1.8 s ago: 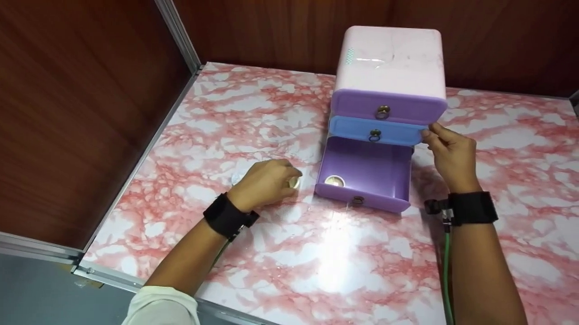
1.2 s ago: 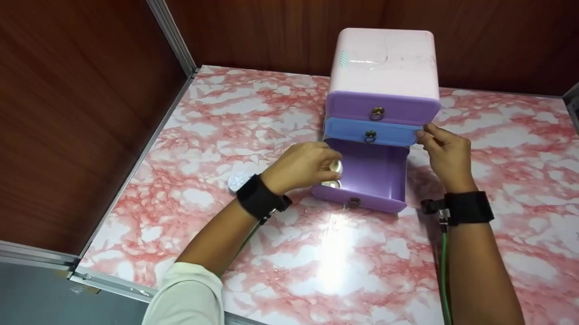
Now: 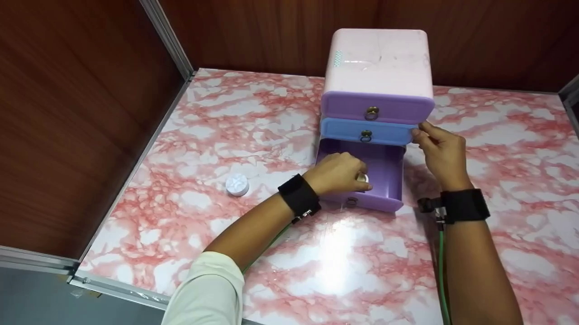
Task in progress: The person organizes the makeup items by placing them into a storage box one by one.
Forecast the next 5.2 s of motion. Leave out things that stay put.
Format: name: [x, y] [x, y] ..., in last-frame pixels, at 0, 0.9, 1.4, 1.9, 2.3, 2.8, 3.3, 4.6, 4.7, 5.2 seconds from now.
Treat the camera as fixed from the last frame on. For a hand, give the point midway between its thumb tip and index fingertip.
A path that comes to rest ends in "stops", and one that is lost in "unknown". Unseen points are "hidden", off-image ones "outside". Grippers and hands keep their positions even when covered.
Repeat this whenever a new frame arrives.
small round gold cosmetic jar: [361, 179] [356, 187] stops
round bluish-white cosmetic jar: [237, 185] [237, 185] [237, 185] [237, 185] [237, 185] [237, 185] hidden [239, 182] [242, 179] [275, 165]
left hand: [370, 183] [365, 188] [364, 189] [360, 173] [348, 168] [329, 163] [287, 155] [252, 180] [254, 177] [289, 163]

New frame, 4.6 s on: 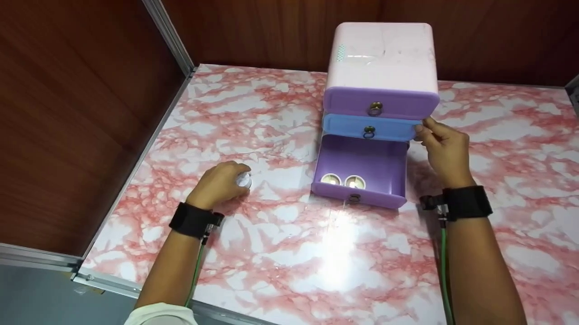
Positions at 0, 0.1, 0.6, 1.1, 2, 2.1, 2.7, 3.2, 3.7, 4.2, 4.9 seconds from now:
round bluish-white cosmetic jar: [242, 179] [244, 176] [277, 162] [301, 159] [353, 168] [357, 168] [381, 173] [388, 185] [385, 188] stops
left hand: [254, 177] [256, 174] [292, 160] [317, 159] [369, 171] [372, 170] [396, 176] [400, 179] [391, 180] [395, 185] [386, 174]

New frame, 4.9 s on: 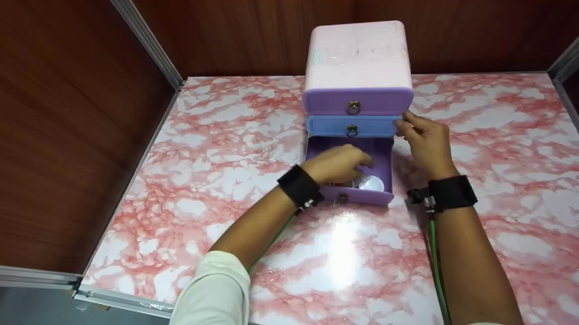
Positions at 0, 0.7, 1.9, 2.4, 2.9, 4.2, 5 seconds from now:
purple drawer with ring pull: [348, 172] [348, 172] [348, 172] [348, 172] [348, 170] [351, 148] [350, 144]
left hand: [372, 171] [336, 176] [303, 164] [304, 192] [303, 190] [313, 152] [308, 146]
right hand: [405, 112] [405, 112] [416, 129] [405, 190] [394, 201] [398, 156] [395, 150]

